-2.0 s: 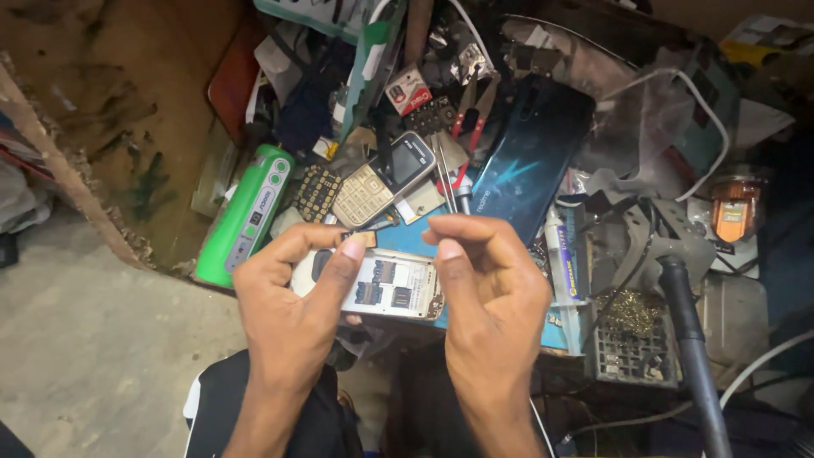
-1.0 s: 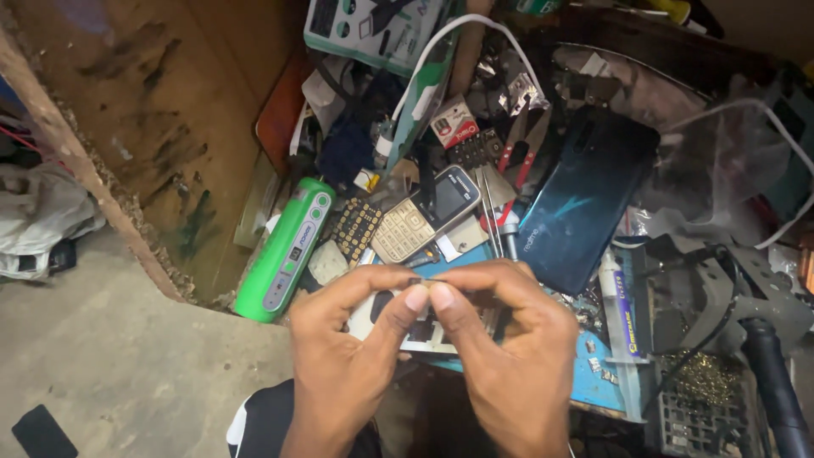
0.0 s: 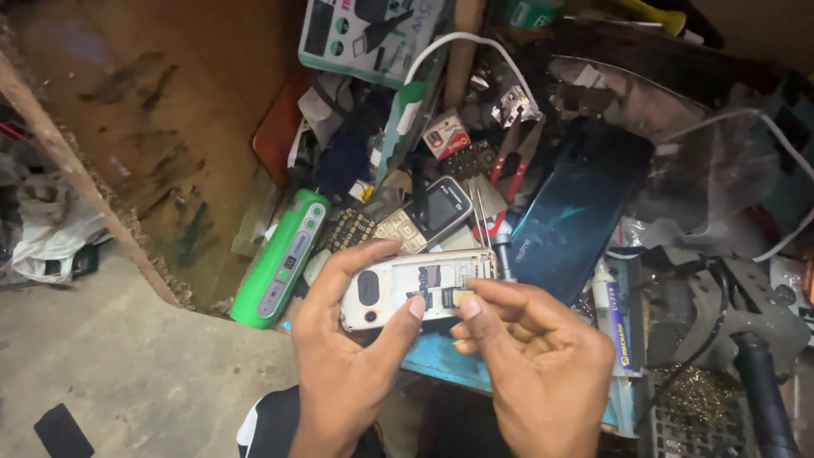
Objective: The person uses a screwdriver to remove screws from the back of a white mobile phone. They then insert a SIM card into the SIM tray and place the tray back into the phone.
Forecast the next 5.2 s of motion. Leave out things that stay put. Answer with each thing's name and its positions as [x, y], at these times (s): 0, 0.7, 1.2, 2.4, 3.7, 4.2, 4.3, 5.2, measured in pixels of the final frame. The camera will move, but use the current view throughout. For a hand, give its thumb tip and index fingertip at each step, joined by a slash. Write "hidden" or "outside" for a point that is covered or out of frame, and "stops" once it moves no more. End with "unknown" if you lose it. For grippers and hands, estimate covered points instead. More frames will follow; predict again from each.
white mobile phone with open back: [417, 289] [431, 286] [435, 287] [441, 286] [457, 295] [457, 293] [456, 293] [450, 287]
left hand: [419, 303]/[394, 250] [430, 304]/[413, 248] [433, 303]/[416, 248] [438, 305]/[424, 252] [452, 311]/[447, 255] [453, 311]/[445, 256] [452, 311]/[443, 256] [447, 305]/[424, 252]
right hand: [470, 304]/[473, 285] [465, 303]/[464, 288] [463, 301]/[466, 289] [468, 305]/[473, 287] [476, 308]/[483, 300] [474, 306]/[482, 301] [474, 309]/[482, 300] [481, 301]/[483, 283]

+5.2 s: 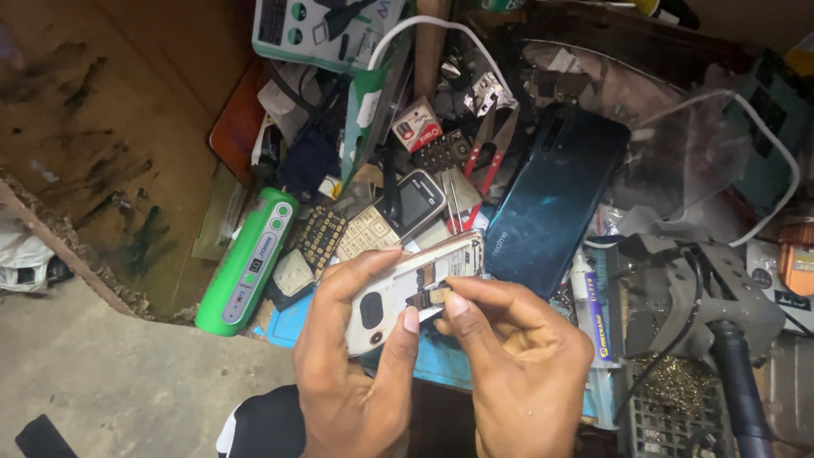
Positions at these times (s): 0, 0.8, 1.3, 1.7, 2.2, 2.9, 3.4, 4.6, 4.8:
white mobile phone with open back: [413, 289] [399, 287] [390, 288] [393, 295] [395, 297] [379, 301] [389, 320] [387, 326] [385, 326]
small black and tan card: [435, 296] [420, 294] [416, 295] [418, 304] [422, 304] [466, 295] [418, 308] [423, 310] [425, 310]
left hand: [411, 307]/[384, 253] [397, 302]/[358, 244] [385, 305]/[350, 243] [385, 309]/[359, 245] [390, 309]/[368, 248] [377, 310]/[385, 294] [400, 310]/[406, 306] [408, 318]/[407, 308] [409, 321]/[403, 308]
right hand: [451, 300]/[454, 280] [442, 301]/[449, 277] [442, 307]/[445, 288] [437, 307]/[445, 303] [440, 306]/[444, 293] [479, 297]/[483, 270] [435, 313]/[435, 296] [440, 314]/[440, 290] [443, 315]/[441, 288]

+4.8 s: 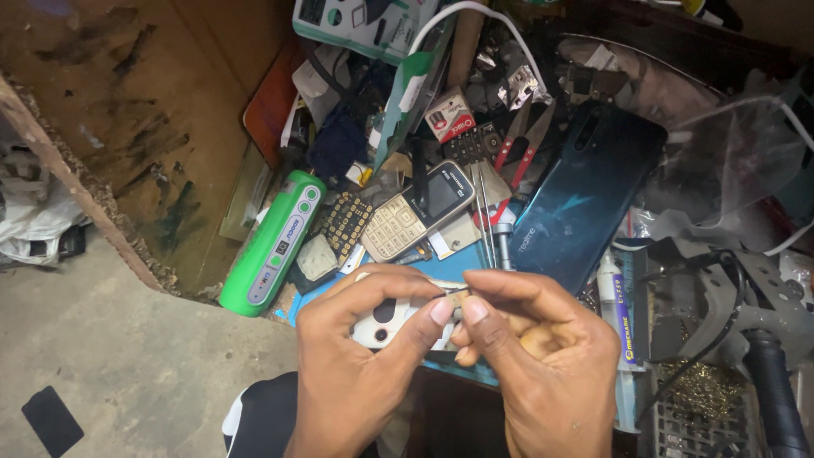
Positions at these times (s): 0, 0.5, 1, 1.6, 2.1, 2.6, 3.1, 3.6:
white mobile phone with open back: [417, 314] [421, 317] [424, 317] [425, 317] [415, 287] [421, 286] [422, 286] [414, 286]
left hand: [443, 311]/[436, 297] [445, 312]/[438, 307] [443, 313]/[435, 309] [436, 307]/[436, 307] [414, 298]/[379, 221] [419, 288]/[372, 196] [418, 289]/[379, 201] [405, 283]/[394, 233]
right hand: [474, 307]/[471, 280] [466, 308]/[463, 283] [463, 316]/[463, 295] [462, 320]/[464, 298] [484, 306]/[482, 292] [464, 311]/[465, 297] [460, 313]/[459, 299] [474, 307]/[473, 284]

